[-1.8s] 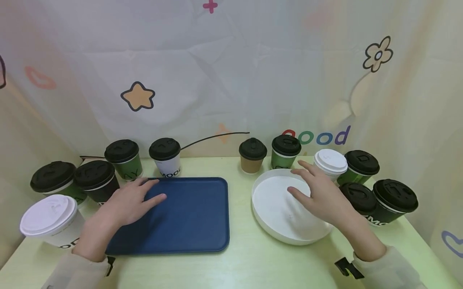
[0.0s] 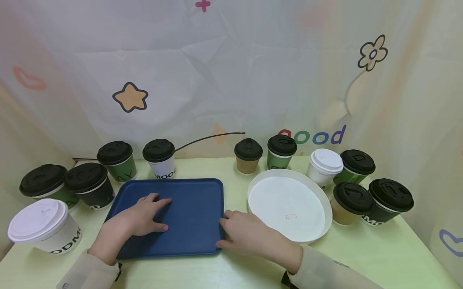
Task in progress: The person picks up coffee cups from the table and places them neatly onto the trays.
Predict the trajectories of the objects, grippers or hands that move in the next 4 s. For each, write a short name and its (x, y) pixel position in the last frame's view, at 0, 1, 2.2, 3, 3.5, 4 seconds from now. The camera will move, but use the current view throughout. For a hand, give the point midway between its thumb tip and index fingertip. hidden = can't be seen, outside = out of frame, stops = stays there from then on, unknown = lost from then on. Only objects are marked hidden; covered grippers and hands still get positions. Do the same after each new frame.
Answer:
dark blue rectangular tray: (166, 217) (172, 224) (173, 228) stops
left hand: (176, 210) (181, 216) (166, 215) (108, 254) unknown
right hand: (223, 231) (231, 238) (237, 245) stops

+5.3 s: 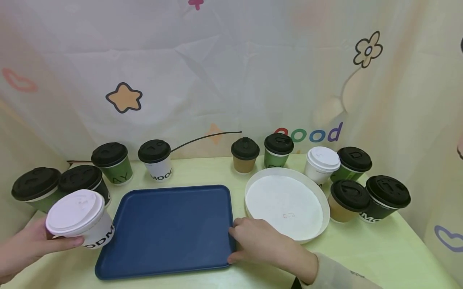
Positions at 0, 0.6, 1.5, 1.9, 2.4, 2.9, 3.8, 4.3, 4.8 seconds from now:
white cup with white lid: (81, 219) (140, 203) (181, 189) (196, 187) (206, 184) stops
left hand: (95, 219) (149, 201) (188, 187) (202, 185) (208, 181) (198, 186) (148, 197) (116, 211) (91, 214)

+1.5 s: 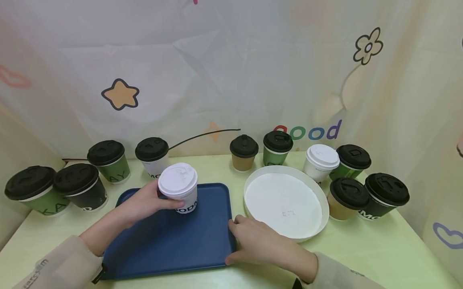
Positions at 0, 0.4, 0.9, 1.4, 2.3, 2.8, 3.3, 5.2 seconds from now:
white cup with white lid: (179, 188) (195, 185) (204, 183) stops
left hand: (187, 185) (200, 184) (207, 179) (197, 185) (146, 196) (113, 210) (88, 213) (104, 180)

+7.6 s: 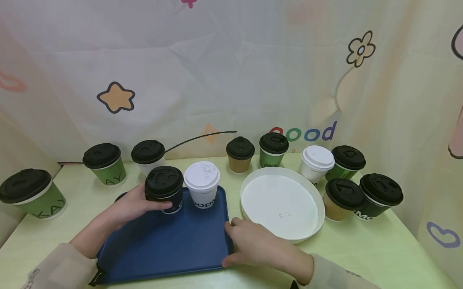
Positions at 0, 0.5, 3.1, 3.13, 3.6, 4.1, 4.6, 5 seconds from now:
green cup with black lid: (33, 193) (33, 193) (33, 193) (33, 193) (44, 192) (55, 191) (72, 189) (91, 193)
left hand: (176, 188) (172, 189) (44, 188) (45, 187) unknown

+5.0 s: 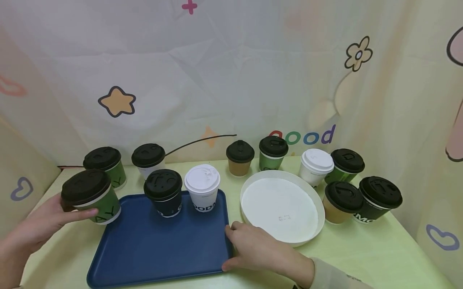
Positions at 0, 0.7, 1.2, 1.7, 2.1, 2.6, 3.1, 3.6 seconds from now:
green cup with black lid: (91, 197) (125, 199) stops
green cup with black lid: (106, 166) (106, 166) (106, 166) (106, 166) (106, 166) (104, 166) (105, 166) (93, 172)
left hand: (105, 193) (136, 196) (134, 198) (113, 193) (102, 173) (110, 164) (112, 163) (106, 170)

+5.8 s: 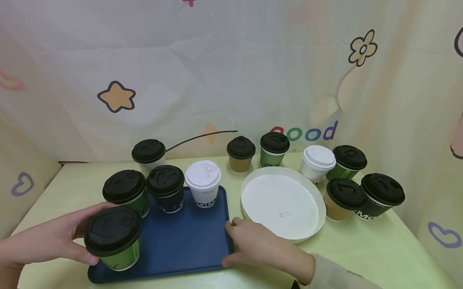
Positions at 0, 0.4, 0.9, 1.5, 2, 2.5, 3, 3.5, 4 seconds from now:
green cup with black lid: (115, 238) (158, 231) (191, 225) (202, 219) stops
left hand: (120, 222) (162, 222) (194, 216) (203, 211) (184, 225) (140, 220) (105, 165) (123, 145) (141, 150)

